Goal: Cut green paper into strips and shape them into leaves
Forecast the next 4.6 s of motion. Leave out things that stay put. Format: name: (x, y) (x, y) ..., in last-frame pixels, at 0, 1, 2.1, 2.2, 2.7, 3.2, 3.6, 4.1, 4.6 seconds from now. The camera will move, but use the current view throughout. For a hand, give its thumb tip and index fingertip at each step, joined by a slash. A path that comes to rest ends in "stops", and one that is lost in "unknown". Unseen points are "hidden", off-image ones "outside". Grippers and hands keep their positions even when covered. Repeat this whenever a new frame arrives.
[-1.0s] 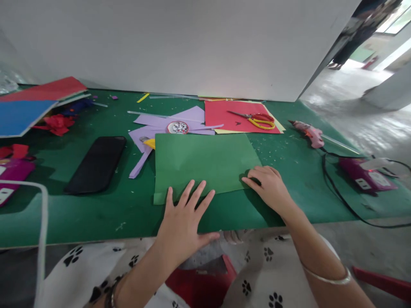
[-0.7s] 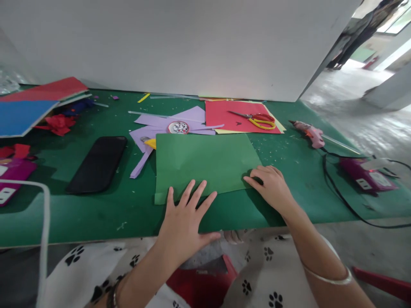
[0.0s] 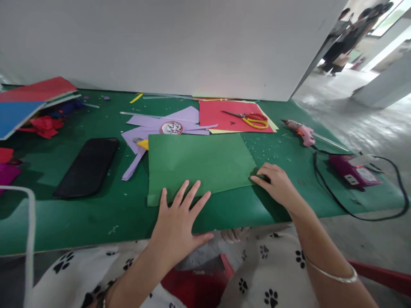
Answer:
green paper sheet: (199, 164) (201, 162) (202, 164) (204, 162) (210, 164) (206, 181) (199, 187) (192, 188) (207, 197)
right hand: (250, 174)/(259, 183) (202, 228)/(203, 188) (206, 198)/(201, 186) (200, 195)/(198, 186) (205, 192)/(204, 198) (266, 163)/(261, 173) (237, 181)/(228, 178) (196, 180)/(203, 182) (220, 172)/(224, 182)

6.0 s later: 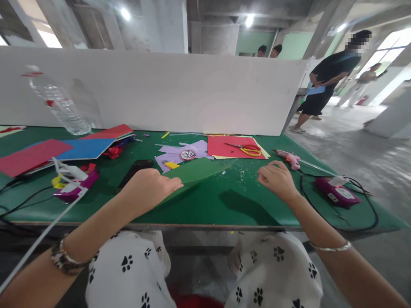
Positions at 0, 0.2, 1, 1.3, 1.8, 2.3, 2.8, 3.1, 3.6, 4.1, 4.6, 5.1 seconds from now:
green paper sheet: (191, 175) (193, 170) (199, 180) (203, 194) (218, 188) (212, 203) (219, 194) (216, 187) (222, 190) (222, 196) (214, 135) (208, 179)
left hand: (180, 185)/(169, 192) (184, 189)/(175, 194) (193, 187)/(194, 191) (204, 186)/(195, 188) (159, 168)/(153, 174) (218, 192)/(205, 197) (199, 188)/(190, 190) (200, 188)/(189, 194) (209, 207)/(215, 201) (171, 188)/(174, 190) (173, 181)/(177, 174) (200, 208)/(201, 198)
right hand: (262, 172)/(260, 181) (252, 178)/(246, 175) (208, 185)/(213, 191) (213, 186)/(219, 192) (238, 184)/(238, 191) (225, 189)/(228, 196) (257, 178)/(259, 187) (268, 179)/(263, 184) (239, 200)/(228, 198) (241, 193)/(231, 194) (245, 160)/(238, 158) (220, 206)/(217, 196)

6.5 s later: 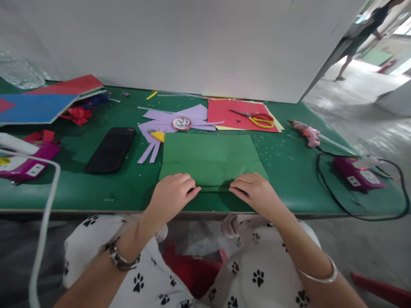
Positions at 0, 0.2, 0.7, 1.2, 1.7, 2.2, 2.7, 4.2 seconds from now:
green paper sheet: (212, 161) (212, 161) (212, 161) (210, 162) (211, 162) (210, 161) (203, 163) (205, 161)
left hand: (197, 187)/(188, 194) (206, 194)/(201, 195) (209, 188)/(200, 195) (208, 187)/(199, 193) (207, 189)/(198, 193) (202, 191)/(196, 194) (219, 192)/(212, 198) (220, 190)/(212, 193)
right hand: (230, 188)/(231, 192) (226, 189)/(227, 192) (231, 187)/(232, 191) (232, 185)/(235, 190) (232, 185)/(237, 190) (237, 188)/(237, 192) (245, 194)/(245, 198) (252, 189)/(260, 197)

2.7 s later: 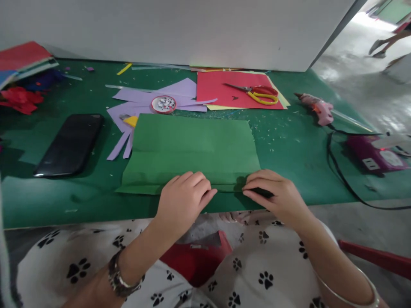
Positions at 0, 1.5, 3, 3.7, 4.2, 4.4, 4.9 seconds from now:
green paper sheet: (191, 154) (194, 151) (195, 153) (194, 151) (194, 153) (193, 152) (201, 150)
left hand: (212, 189)/(204, 196) (214, 185)/(204, 190) (213, 185)/(205, 189) (215, 186)/(202, 191) (184, 186)/(170, 192) (183, 186)/(171, 192) (187, 188)/(174, 196)
right hand: (244, 190)/(244, 194) (252, 182)/(261, 191) (220, 223)/(217, 191) (251, 208)/(251, 180) (252, 212)/(256, 181) (243, 208)/(245, 183) (214, 182)/(220, 188)

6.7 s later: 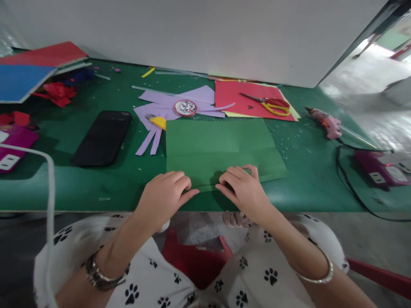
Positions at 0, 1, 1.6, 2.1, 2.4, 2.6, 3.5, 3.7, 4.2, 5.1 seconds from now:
left hand: (196, 189)/(182, 195) (190, 188)/(179, 195) (177, 186)/(167, 196) (201, 210)/(201, 190) (202, 218)/(201, 194) (202, 217)/(203, 193) (204, 214)/(207, 192) (199, 214)/(207, 193) (185, 214)/(194, 194) (189, 214)/(192, 195)
right hand: (218, 182)/(223, 188) (200, 187)/(207, 190) (198, 187)/(207, 191) (200, 185)/(206, 190) (202, 187)/(208, 190) (210, 185)/(217, 189) (212, 184)/(217, 189) (212, 184)/(218, 189) (212, 184)/(218, 189) (215, 187)/(222, 189)

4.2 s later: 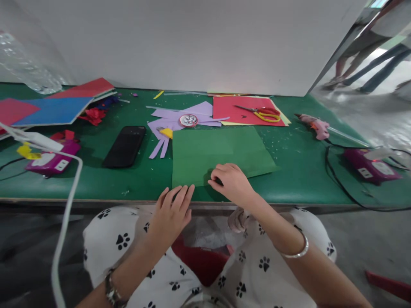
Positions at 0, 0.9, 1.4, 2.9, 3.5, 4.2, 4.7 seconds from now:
left hand: (187, 205)/(194, 189) (190, 204)/(193, 189) (198, 206)/(209, 186) (218, 214)/(219, 185) (225, 209)/(225, 185) (231, 212)/(234, 183) (236, 210)/(232, 184)
right hand: (210, 180)/(215, 185) (212, 183)/(218, 184) (216, 180)/(224, 184) (245, 176)/(251, 181) (250, 175)/(258, 181) (259, 173)/(264, 179) (233, 178)/(236, 182)

